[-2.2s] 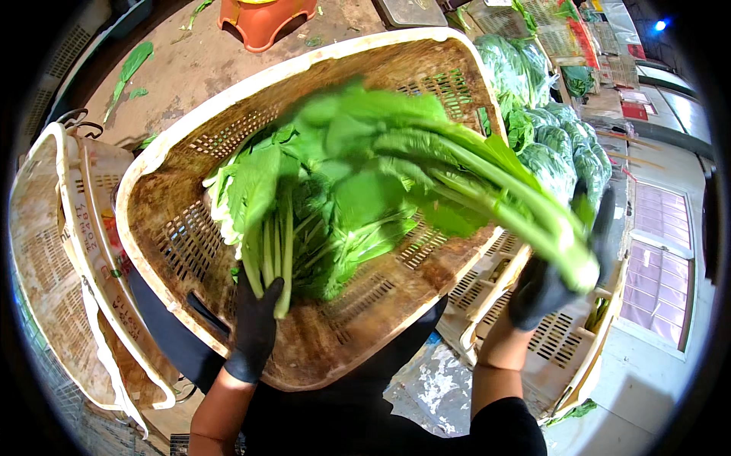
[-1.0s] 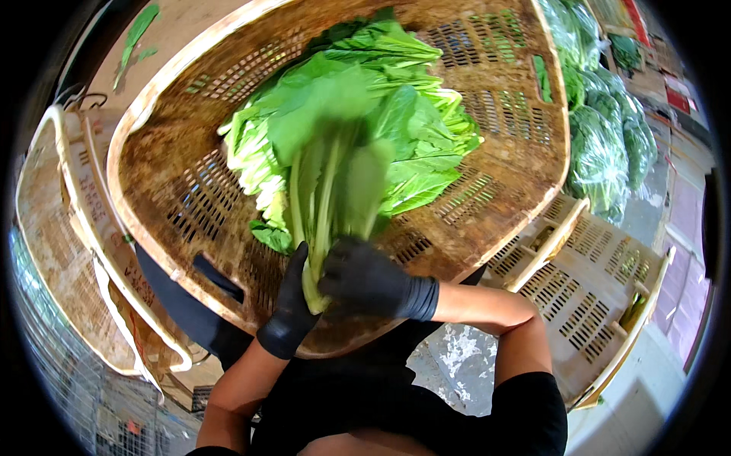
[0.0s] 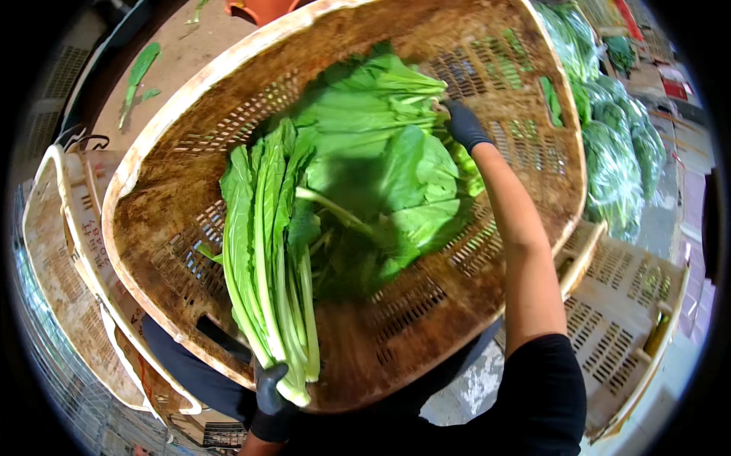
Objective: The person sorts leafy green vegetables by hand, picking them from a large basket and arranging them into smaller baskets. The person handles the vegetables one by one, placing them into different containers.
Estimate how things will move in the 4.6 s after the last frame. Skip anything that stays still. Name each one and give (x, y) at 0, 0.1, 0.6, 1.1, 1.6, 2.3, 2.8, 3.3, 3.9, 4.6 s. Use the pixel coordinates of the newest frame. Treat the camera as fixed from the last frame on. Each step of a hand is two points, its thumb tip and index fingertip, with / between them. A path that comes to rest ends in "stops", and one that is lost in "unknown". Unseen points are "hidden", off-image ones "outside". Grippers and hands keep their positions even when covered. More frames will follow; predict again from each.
bunch of leafy greens: (270, 256) (265, 256) (266, 255) (265, 250) (321, 235) (271, 262) (404, 313) (341, 337) (552, 218) (577, 91)
left hand: (278, 368)/(279, 333) (277, 372)/(274, 332) (281, 367)/(274, 332) (275, 350)/(283, 322) (310, 339)/(316, 318) (267, 360)/(306, 324) unknown
right hand: (444, 119)/(442, 105) (429, 127)/(426, 109) (435, 118)/(429, 105) (555, 185)/(525, 179) (350, 341)/(363, 295) (341, 339)/(291, 309) outside/(456, 344) (416, 377)/(483, 292) (600, 272)/(600, 234) (459, 124)/(462, 121)

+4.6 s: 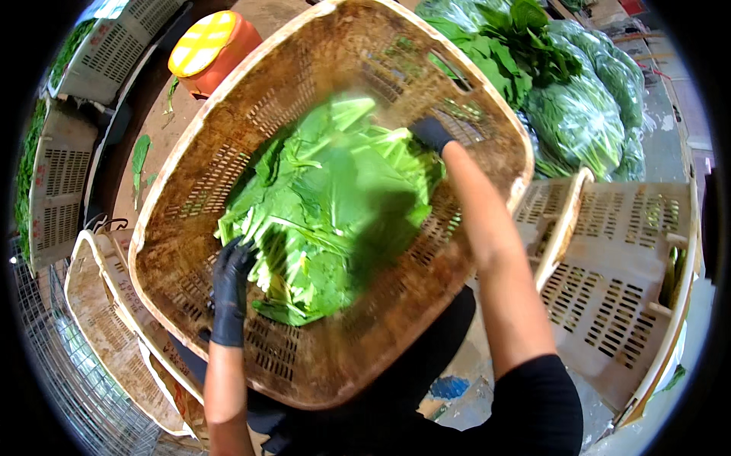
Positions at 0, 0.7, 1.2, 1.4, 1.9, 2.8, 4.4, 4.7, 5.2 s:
bunch of leafy greens: hidden (380, 88) (277, 279) (281, 280) (274, 279) (299, 294) (257, 301) (257, 299) (276, 286)
left hand: (242, 243)/(245, 233) (252, 257)/(269, 242) (283, 323)/(299, 308) (283, 327)/(295, 310) (283, 324)/(293, 308) (326, 340)/(321, 320) (236, 395)/(256, 373) (236, 378)/(256, 355) (289, 353)/(298, 338)
right hand: (417, 125)/(422, 121) (448, 87)/(482, 47) (363, 140)/(365, 125) (377, 95)/(375, 101) (417, 67)/(428, 32) (416, 301)/(419, 281) (449, 171)/(452, 165) (471, 176)/(472, 160) (427, 259)/(424, 224)

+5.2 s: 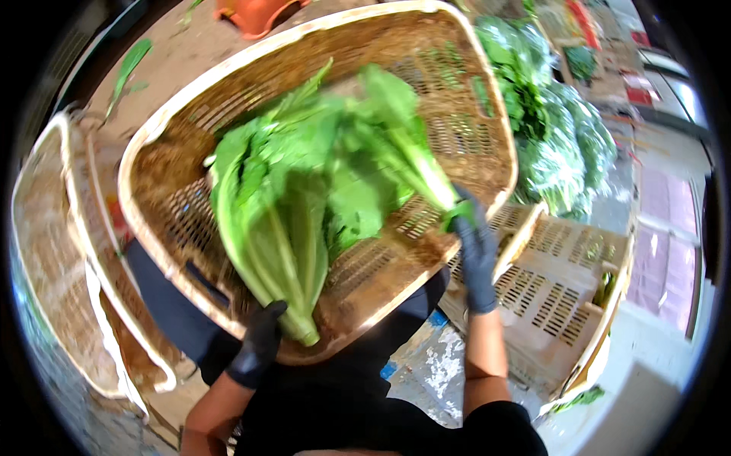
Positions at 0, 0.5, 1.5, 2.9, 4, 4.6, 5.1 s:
bunch of leafy greens: (274, 228) (276, 236) (282, 252) (279, 246) (320, 285) (382, 305) (424, 314)
left hand: (279, 302)/(283, 288) (282, 291)/(302, 280) (277, 309)/(276, 292) (311, 310)/(302, 275) (292, 327)/(286, 286) (320, 296)/(322, 242) (372, 264)/(382, 263)
right hand: (459, 223)/(456, 199) (316, 326)/(299, 305) (423, 88)/(426, 73) (299, 338)/(305, 327) (336, 314)/(317, 269) (368, 285)/(382, 223) (380, 339)/(433, 289)

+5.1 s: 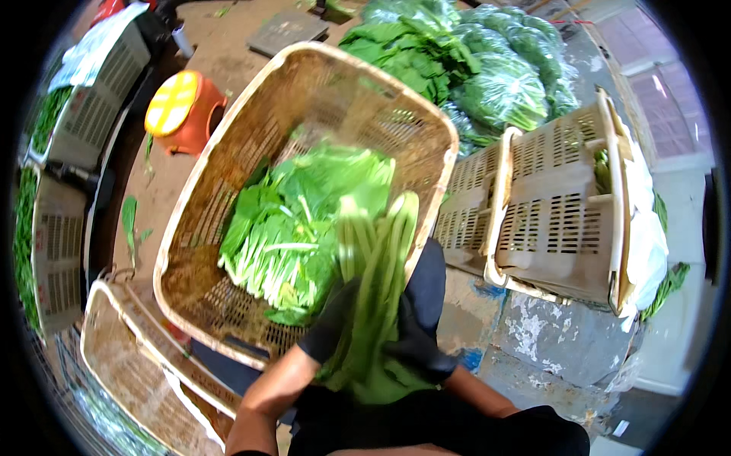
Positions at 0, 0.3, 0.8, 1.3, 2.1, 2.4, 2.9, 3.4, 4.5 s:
bunch of leafy greens: (371, 302) (413, 243) (493, 132) (383, 60) stops
left hand: (345, 280)/(362, 275) (365, 230)/(392, 219) (305, 225)/(279, 190) (271, 281)/(251, 263) (269, 262)/(260, 246) (265, 265)/(255, 248) (258, 265)/(252, 249) (265, 263)/(256, 246) (276, 263)/(277, 259)
right hand: (378, 337)/(405, 275) (384, 304)/(411, 236) (526, 96)/(522, 96) (376, 123)/(372, 117) (381, 163)/(376, 154) (388, 162)/(382, 152) (387, 160)/(383, 155) (391, 162)/(382, 155) (310, 296)/(298, 274)

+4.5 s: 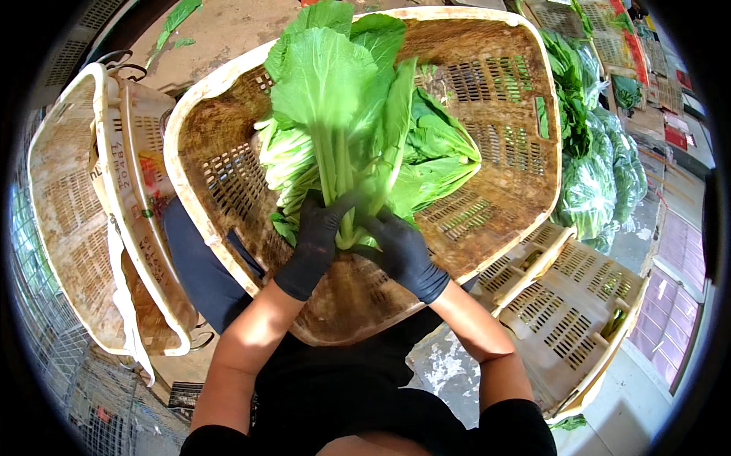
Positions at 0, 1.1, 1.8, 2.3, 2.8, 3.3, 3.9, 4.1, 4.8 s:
bunch of leafy greens: (340, 131) (339, 193) (259, 202) (308, 188) (343, 188) (320, 205) (336, 192) (330, 189) (319, 198)
left hand: (357, 195)/(352, 186) (338, 218)/(341, 210) (289, 288)/(287, 259) (331, 233)/(322, 218) (339, 251)/(341, 235) (301, 246)/(308, 236) (314, 237)/(312, 217) (318, 245)/(306, 223) (300, 256)/(296, 236)
right hand: (357, 248)/(361, 217) (385, 264)/(396, 257) (449, 157)/(460, 147) (489, 167)/(481, 163) (375, 274)/(357, 233) (452, 157)/(457, 151) (342, 286)/(329, 271) (352, 256)/(341, 246) (505, 199)/(508, 176)

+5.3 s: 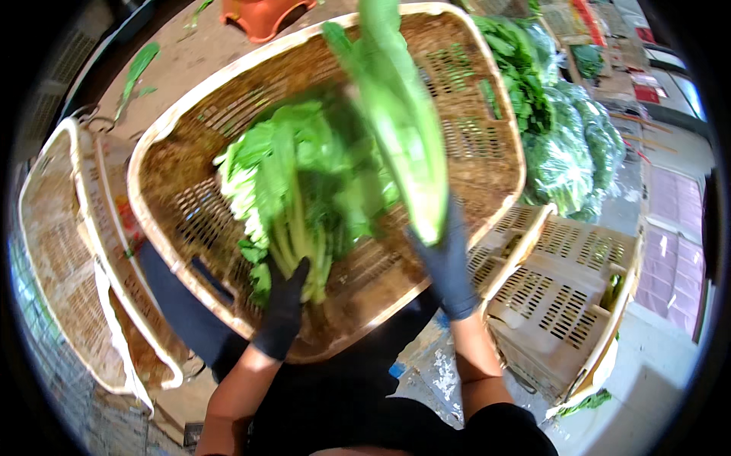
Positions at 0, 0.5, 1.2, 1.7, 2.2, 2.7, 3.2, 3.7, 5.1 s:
bunch of leafy greens: (291, 211) (299, 202) (278, 220) (275, 224) (283, 217) (289, 203) (302, 211) (279, 208) (327, 266)
left hand: (308, 262)/(284, 246) (294, 272)/(305, 264) (258, 299)/(266, 277) (258, 293)/(267, 273) (271, 286)/(285, 271) (309, 271)/(299, 258) (282, 260)/(298, 248) (263, 263)/(285, 253) (245, 357)/(258, 338)
right hand: (410, 230)/(440, 185) (328, 270)/(320, 248) (424, 154)/(422, 147) (436, 164)/(437, 155) (508, 188)/(480, 183) (320, 271)/(326, 262) (358, 265)/(350, 260) (303, 294)/(304, 277) (294, 353)/(249, 342)

